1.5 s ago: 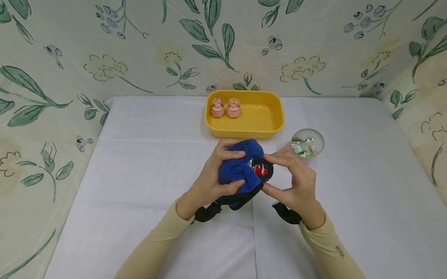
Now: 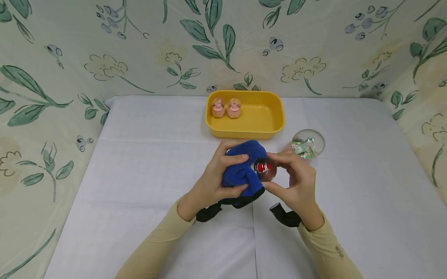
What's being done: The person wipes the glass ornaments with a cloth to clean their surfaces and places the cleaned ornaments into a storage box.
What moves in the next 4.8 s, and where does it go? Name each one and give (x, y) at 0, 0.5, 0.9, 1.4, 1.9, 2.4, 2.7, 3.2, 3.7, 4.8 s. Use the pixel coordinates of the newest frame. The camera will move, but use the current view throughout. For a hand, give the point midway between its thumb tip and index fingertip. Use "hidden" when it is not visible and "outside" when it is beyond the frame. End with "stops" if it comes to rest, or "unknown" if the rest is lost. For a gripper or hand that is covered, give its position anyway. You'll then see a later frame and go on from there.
blue cleaning cloth: (242, 172) (247, 171) (241, 168) (242, 170) (242, 169) (235, 171) (238, 172) (238, 169) (225, 164) (219, 163)
small Santa snow globe with white base: (263, 168) (264, 169) (259, 164) (263, 164) (262, 160) (256, 160) (257, 161) (262, 158) (270, 154) (263, 111)
left hand: (253, 173) (256, 175) (249, 167) (250, 168) (250, 168) (246, 160) (249, 165) (247, 166) (231, 154) (224, 153)
right hand: (269, 170) (271, 168) (266, 162) (270, 162) (271, 154) (266, 160) (265, 161) (272, 154) (276, 145) (270, 101)

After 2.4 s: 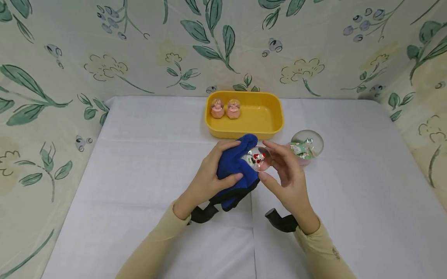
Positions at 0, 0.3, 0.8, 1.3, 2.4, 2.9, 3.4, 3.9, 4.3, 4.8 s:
blue cleaning cloth: (235, 170) (239, 171) (238, 169) (225, 163) (219, 162) (221, 163) (222, 163) stops
small Santa snow globe with white base: (256, 159) (258, 159) (263, 156) (271, 152) (264, 110) (257, 105) (253, 107) (252, 108) (250, 110) (249, 111)
left hand: (246, 160) (249, 164) (247, 165) (231, 153) (225, 152) (227, 154) stops
right hand: (266, 159) (266, 160) (272, 154) (276, 145) (270, 101) (263, 96) (259, 99) (257, 101) stops

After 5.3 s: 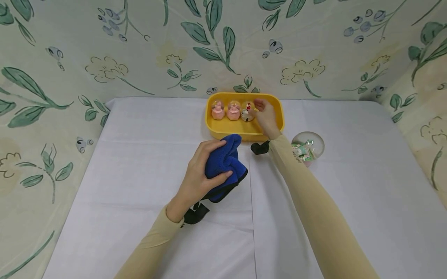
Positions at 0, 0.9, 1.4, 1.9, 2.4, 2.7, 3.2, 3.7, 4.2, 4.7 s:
blue cleaning cloth: (225, 167) (225, 164) (224, 165) (225, 165) (226, 165) (226, 165) (225, 164) (224, 162) (224, 156) (242, 156)
large snow globe with pink base: (305, 150) (305, 150) (305, 150) (305, 150) (305, 150) (305, 150) (304, 149) (290, 148) (274, 161) (269, 161)
right hand: (256, 104) (293, 93) (325, 113) (328, 146) (308, 155) (304, 155) (304, 157) (298, 155) (286, 161) (278, 162)

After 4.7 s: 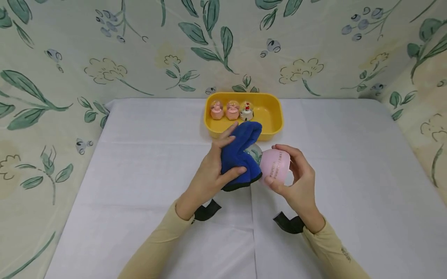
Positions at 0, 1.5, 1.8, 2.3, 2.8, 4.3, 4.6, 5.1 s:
blue cleaning cloth: (240, 157) (236, 162) (237, 163) (241, 157) (232, 159) (232, 154) (236, 151) (231, 155)
large snow globe with pink base: (263, 162) (252, 166) (252, 167) (257, 163) (249, 162) (250, 157) (254, 156) (248, 158)
left hand: (242, 153) (250, 155) (251, 160) (253, 166) (245, 160) (244, 156) (248, 158) (243, 155)
right hand: (276, 162) (266, 173) (268, 171) (271, 156) (264, 166) (265, 162) (265, 155) (263, 163)

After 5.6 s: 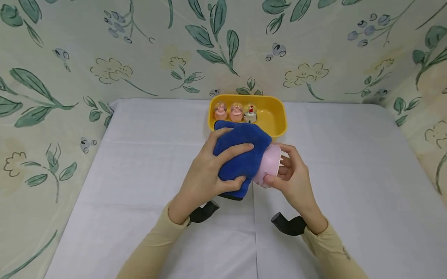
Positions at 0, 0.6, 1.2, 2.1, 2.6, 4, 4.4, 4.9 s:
large snow globe with pink base: (258, 162) (251, 163) (257, 162) (255, 163) (250, 163) (250, 164) (255, 164) (249, 163)
left hand: (252, 163) (244, 159) (250, 162) (248, 163) (243, 160) (244, 159) (249, 163) (242, 158)
right hand: (270, 161) (266, 169) (270, 161) (268, 165) (264, 170) (265, 170) (267, 161) (263, 171)

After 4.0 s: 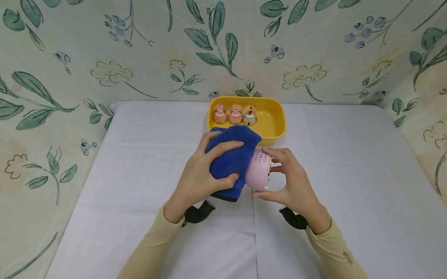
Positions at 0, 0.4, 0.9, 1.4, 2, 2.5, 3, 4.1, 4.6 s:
left hand: (243, 160) (247, 164) (241, 159) (246, 162) (241, 161) (246, 163) (241, 159) (242, 161) (250, 166)
right hand: (264, 171) (265, 162) (261, 171) (265, 165) (263, 172) (265, 161) (266, 167) (264, 169) (267, 160)

